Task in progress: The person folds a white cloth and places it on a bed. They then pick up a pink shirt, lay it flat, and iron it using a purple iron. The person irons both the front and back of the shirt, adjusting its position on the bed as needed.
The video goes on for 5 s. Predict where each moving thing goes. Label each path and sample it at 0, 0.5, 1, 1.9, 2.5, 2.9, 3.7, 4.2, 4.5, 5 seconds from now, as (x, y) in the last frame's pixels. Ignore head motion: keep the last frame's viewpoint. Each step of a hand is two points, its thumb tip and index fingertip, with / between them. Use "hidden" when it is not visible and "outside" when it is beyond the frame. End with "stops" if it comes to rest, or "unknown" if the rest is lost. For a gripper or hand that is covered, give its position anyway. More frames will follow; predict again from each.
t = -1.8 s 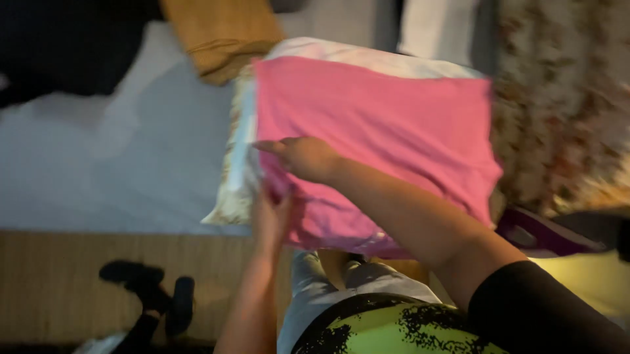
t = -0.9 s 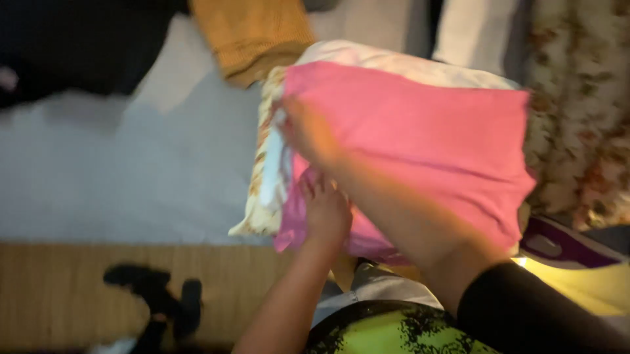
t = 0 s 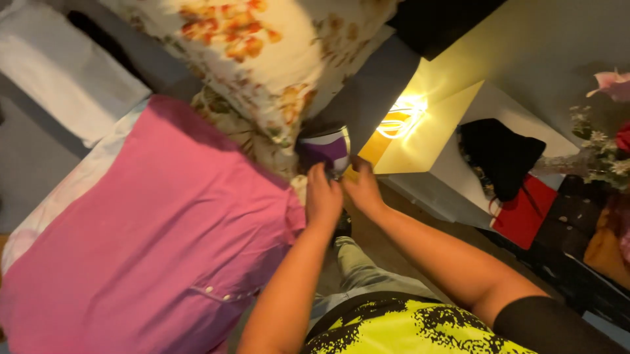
purple and white iron: (326, 150) (331, 181) (216, 317) outside outside outside (109, 347) (124, 348) outside outside
pink shirt: (153, 241) (153, 241) (153, 241) (201, 260) (178, 271) (175, 278) (219, 255) (212, 253) (206, 256) (211, 234)
left hand: (334, 186)/(326, 168) (340, 200)/(331, 189) (186, 294)/(174, 288) (146, 324)/(149, 326) (126, 337)/(133, 332) (113, 334)/(123, 327) (128, 295)/(130, 289) (188, 329)/(191, 326) (180, 337)/(187, 330) (202, 336)/(207, 329)
right hand: (342, 178)/(351, 163) (341, 213)/(336, 185) (222, 289)/(210, 252) (146, 343)/(133, 312) outside/(106, 336) outside/(123, 333) (123, 323)/(122, 294) (124, 325)/(123, 296) (136, 335)/(130, 305) outside/(127, 337)

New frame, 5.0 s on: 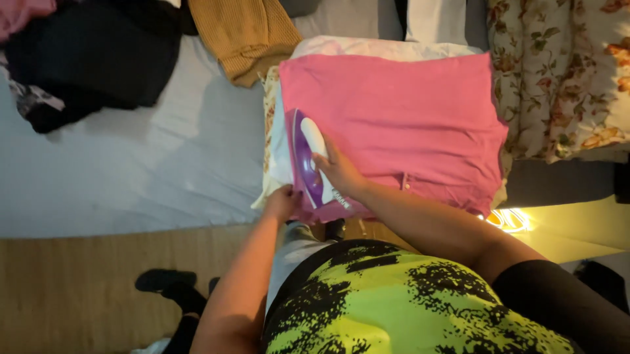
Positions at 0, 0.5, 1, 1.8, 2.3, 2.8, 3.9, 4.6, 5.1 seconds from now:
purple and white iron: (311, 159) (309, 177) (342, 169) (377, 152) (365, 138) (366, 125) (359, 108) (347, 142) (331, 163)
pink shirt: (392, 133) (384, 126) (364, 129) (364, 129) (364, 129) (364, 134) (382, 116) stops
left hand: (298, 193)/(297, 194) (288, 189)/(288, 190) (317, 148)/(315, 126) (306, 136)/(307, 126) (328, 94)/(331, 87) (328, 93)/(327, 94) (325, 128)/(319, 111) (312, 158)/(312, 133) (307, 160)/(305, 138)
right hand: (313, 158)/(317, 133) (312, 183)/(314, 153) (340, 171)/(350, 139) (384, 153)/(367, 132) (360, 148)/(364, 130) (366, 134)/(370, 117) (353, 97)/(365, 94) (343, 145)/(344, 121) (322, 164)/(327, 137)

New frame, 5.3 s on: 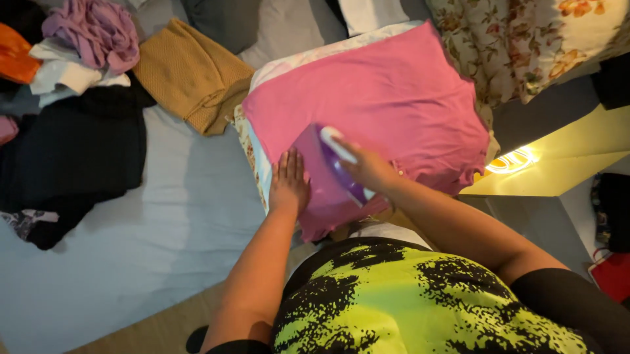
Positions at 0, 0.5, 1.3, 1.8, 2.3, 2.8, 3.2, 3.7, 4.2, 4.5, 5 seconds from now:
purple and white iron: (345, 164) (324, 170) (327, 177) (323, 182) (319, 176) (327, 177) (324, 160) (300, 145) (313, 155) (326, 175) (326, 173)
left hand: (308, 180)/(298, 156) (308, 180)/(296, 156) (303, 182)/(287, 159) (304, 190)/(288, 167) (305, 192)/(289, 167) (313, 192)/(296, 162) (314, 189)/(302, 162) (318, 199)/(301, 169) (311, 197)/(301, 165) (308, 191)/(297, 167) (305, 186)/(294, 164)
right hand: (340, 170)/(336, 143) (321, 173)/(312, 148) (327, 179)/(316, 154) (322, 186)/(308, 161) (319, 183)/(305, 157) (327, 181)/(313, 153) (324, 160)/(311, 137) (296, 144)/(282, 123) (309, 155)/(297, 132) (322, 180)/(309, 155) (326, 181)/(314, 155)

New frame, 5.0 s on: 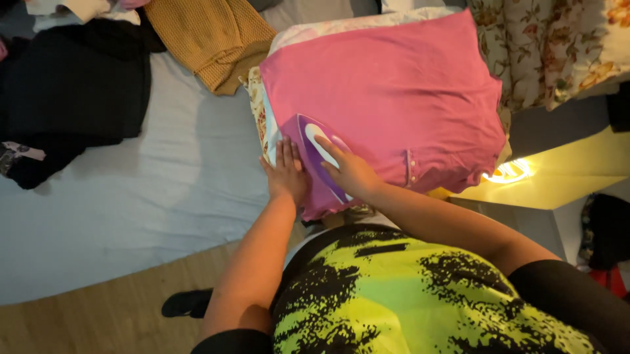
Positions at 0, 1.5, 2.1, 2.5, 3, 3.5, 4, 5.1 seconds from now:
purple and white iron: (326, 157) (390, 136) (396, 140) (413, 144) (432, 150) (468, 178) (491, 180) (453, 154)
pink shirt: (384, 111) (384, 111) (384, 111) (367, 100) (378, 87) (377, 81) (379, 72) (376, 88)
left hand: (300, 169)/(293, 143) (366, 144)/(363, 122) (364, 164)/(364, 125) (376, 130)/(372, 128) (407, 114)/(401, 116) (451, 133)/(442, 127) (427, 158)/(429, 154) (420, 101)/(433, 93)
right hand: (324, 165)/(316, 136) (392, 147)/(396, 113) (399, 149)/(407, 118) (414, 154)/(427, 124) (431, 165)/(444, 134) (468, 193)/(486, 169) (484, 193)/(509, 175) (450, 171)/(461, 139)

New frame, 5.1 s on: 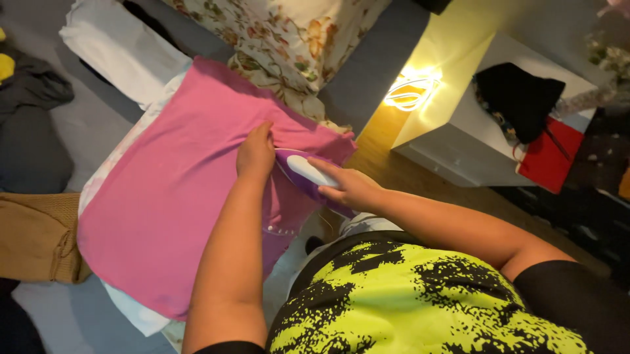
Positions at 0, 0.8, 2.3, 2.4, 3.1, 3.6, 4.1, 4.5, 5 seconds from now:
purple and white iron: (313, 178) (310, 169) (307, 147) (304, 146) (315, 158) (308, 149) (260, 157) (257, 154) (256, 149)
pink shirt: (207, 192) (218, 196) (204, 190) (204, 190) (204, 190) (204, 190) (219, 210) (220, 194) (187, 213)
left hand: (268, 141)/(272, 124) (258, 108)/(260, 102) (274, 155)/(264, 130) (273, 154)/(266, 130) (273, 153)/(264, 128) (268, 154)/(264, 133) (215, 103)/(200, 95) (212, 87)/(211, 86) (254, 161)/(232, 140)
right hand: (322, 193)/(309, 161) (321, 183)/(305, 153) (306, 140)/(307, 119) (307, 141)/(310, 122) (318, 156)/(317, 132) (312, 144)/(309, 121) (267, 173)/(251, 144) (265, 166)/(254, 137) (252, 145)/(252, 123)

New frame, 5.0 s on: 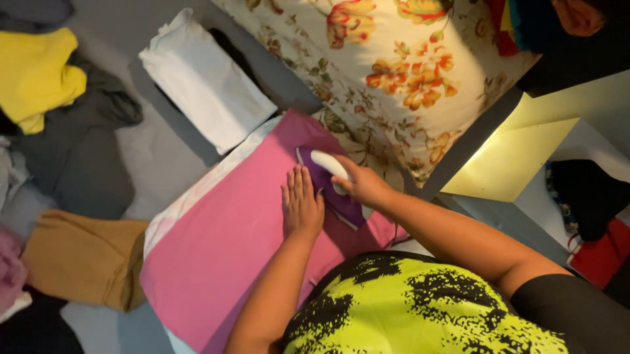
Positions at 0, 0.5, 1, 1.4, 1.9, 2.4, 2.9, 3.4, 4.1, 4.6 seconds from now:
purple and white iron: (332, 185) (343, 175) (378, 187) (340, 207) (329, 197) (324, 188) (310, 185) (314, 187) (344, 230) (327, 217)
left hand: (320, 192)/(305, 168) (325, 201)/(305, 178) (318, 200)/(300, 177) (300, 197)/(286, 176) (302, 195)/(287, 174) (293, 191)/(283, 171) (301, 197)/(288, 182) (287, 199)/(289, 177) (298, 213)/(282, 191) (298, 209)/(281, 188)
right hand: (331, 182)/(331, 158) (340, 163)/(347, 159) (370, 177)/(376, 172) (341, 210)/(337, 180) (324, 192)/(324, 167) (318, 183)/(319, 159) (305, 179)/(309, 160) (309, 183)/(312, 162) (344, 229)/(339, 200) (322, 216)/(319, 189)

